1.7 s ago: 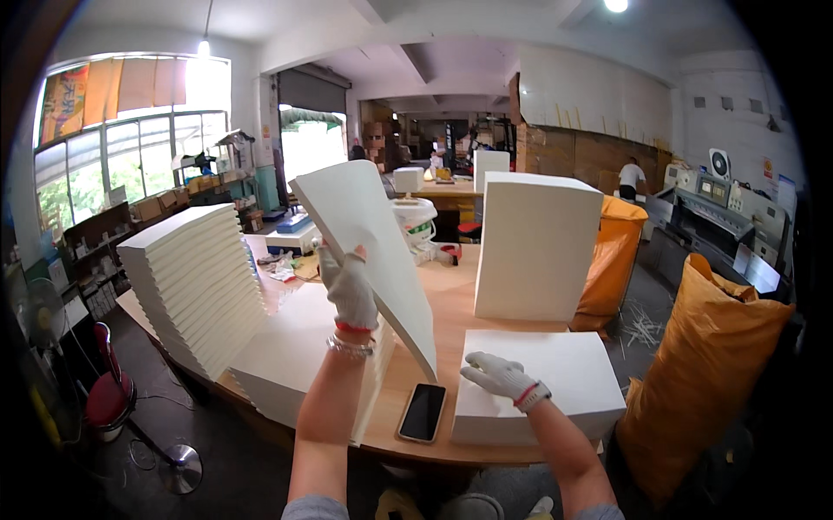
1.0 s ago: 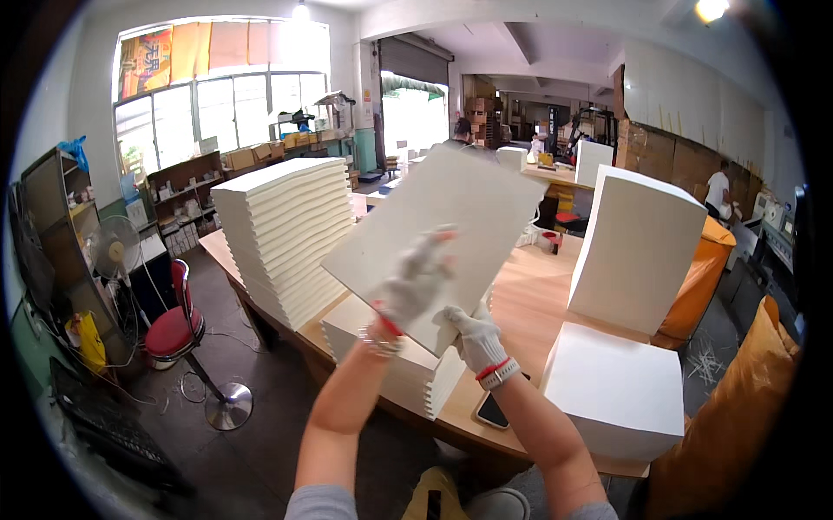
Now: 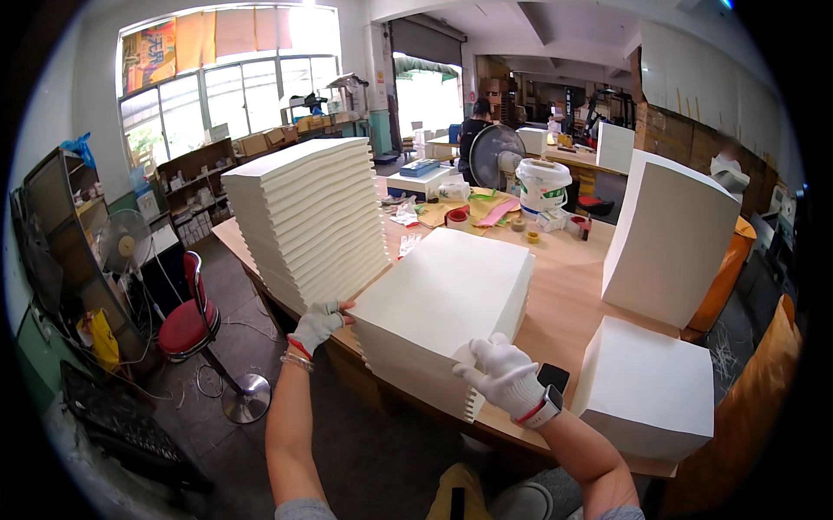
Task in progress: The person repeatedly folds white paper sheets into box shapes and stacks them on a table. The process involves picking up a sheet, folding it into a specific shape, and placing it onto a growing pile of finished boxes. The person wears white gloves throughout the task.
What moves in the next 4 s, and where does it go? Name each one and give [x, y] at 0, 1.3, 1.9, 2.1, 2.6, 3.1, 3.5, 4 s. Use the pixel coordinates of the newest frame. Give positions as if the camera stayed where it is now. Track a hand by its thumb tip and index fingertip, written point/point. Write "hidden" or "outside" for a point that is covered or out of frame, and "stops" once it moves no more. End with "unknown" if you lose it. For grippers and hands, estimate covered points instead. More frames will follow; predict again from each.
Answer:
left hand: [341, 319]/[350, 305] [654, 421]/[666, 415] [668, 419]/[671, 417] [666, 424]/[670, 412] [663, 424]/[680, 406] [666, 421]/[683, 408] [669, 423]/[690, 407] [665, 421]/[695, 389]
right hand: [456, 369]/[479, 357] [696, 432]/[700, 437] [711, 394]/[715, 390] [711, 399]/[720, 388] [716, 399]/[721, 391] [710, 403]/[721, 390] [711, 403]/[722, 392] [715, 395]/[716, 397]

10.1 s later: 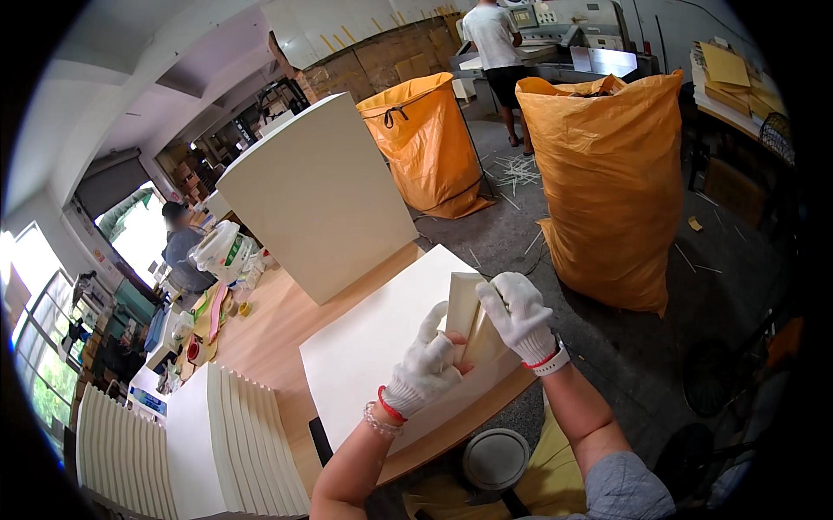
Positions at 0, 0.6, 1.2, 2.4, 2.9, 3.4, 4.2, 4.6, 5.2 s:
bundle of white paper sheets: [397, 335] [396, 336] [397, 335] [397, 335] [397, 335] [389, 339] [212, 363] [186, 374] [147, 374]
left hand: [460, 362]/[463, 337] [463, 364]/[463, 334] [457, 363]/[461, 341] [456, 364]/[463, 336] [463, 364]/[462, 339] [454, 358]/[458, 321] [207, 396]/[179, 384] [194, 405]/[163, 398] [178, 415]/[138, 381]
right hand: [480, 296]/[488, 297] [483, 297]/[485, 293] [483, 294]/[486, 296] [482, 290]/[491, 296] [484, 287]/[493, 294] [476, 348]/[472, 336] [442, 371]/[437, 356] [350, 458]/[336, 413] [232, 444]/[223, 423]

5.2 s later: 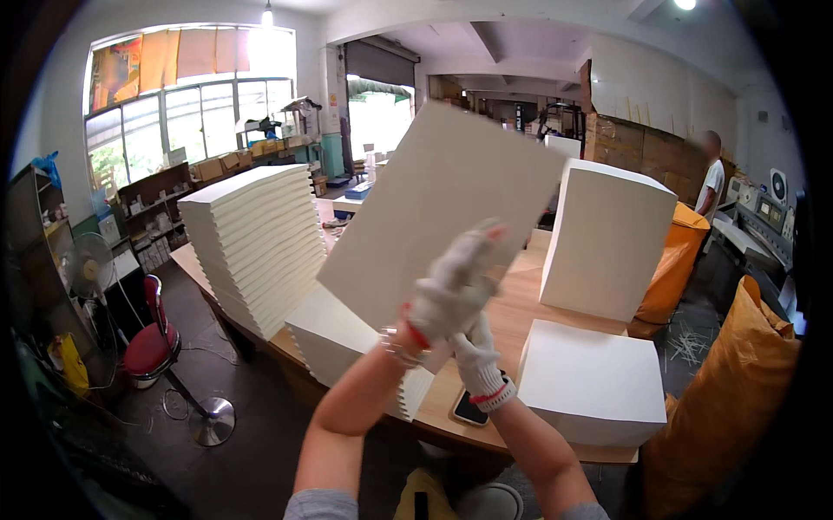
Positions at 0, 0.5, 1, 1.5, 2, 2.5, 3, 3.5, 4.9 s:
bundle of white paper sheets: [440, 221] [389, 293] [383, 296] [388, 286] stops
left hand: [491, 277]/[498, 228] [301, 329]/[305, 315] [293, 327]/[300, 316] [274, 320]/[270, 300] [516, 387]/[528, 379] [612, 416]/[616, 411] [613, 415]/[614, 404] [612, 416]/[631, 397] [617, 420]/[637, 399]
right hand: [447, 326]/[452, 307] [391, 369]/[419, 337] [390, 368]/[413, 336] [491, 413]/[495, 388] [658, 419]/[662, 424] [654, 384]/[663, 397] [664, 388]/[668, 379] [666, 385]/[669, 383] [665, 384]/[667, 390]

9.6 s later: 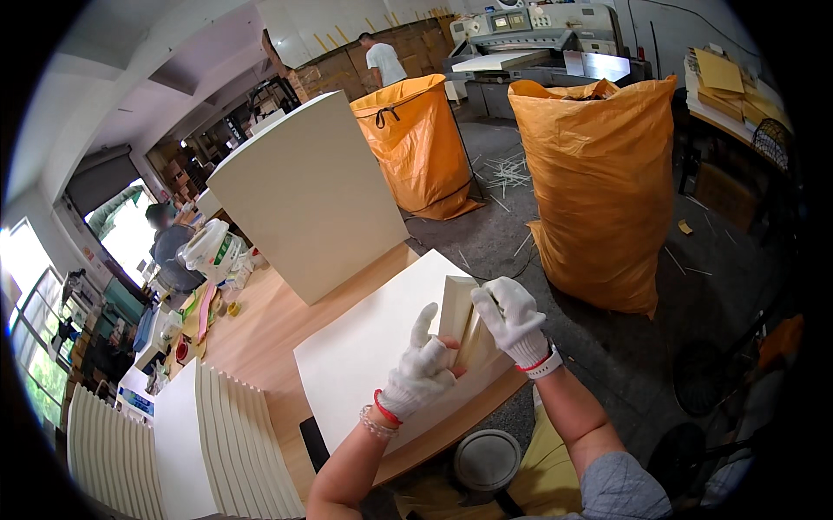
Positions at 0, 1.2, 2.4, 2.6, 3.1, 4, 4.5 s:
bundle of white paper sheets: [392, 339] [393, 339] [390, 342] [395, 345] [252, 327] [173, 375] [104, 339]
left hand: [456, 371]/[457, 345] [452, 369]/[458, 349] [449, 366]/[457, 334] [469, 367]/[467, 335] [281, 365]/[238, 337] [177, 389]/[151, 381] [177, 416]/[93, 403]
right hand: [475, 298]/[485, 300] [478, 296]/[486, 298] [483, 324]/[490, 309] [474, 355]/[466, 341] [465, 346]/[463, 331] [362, 466]/[344, 441] [253, 453]/[243, 408]

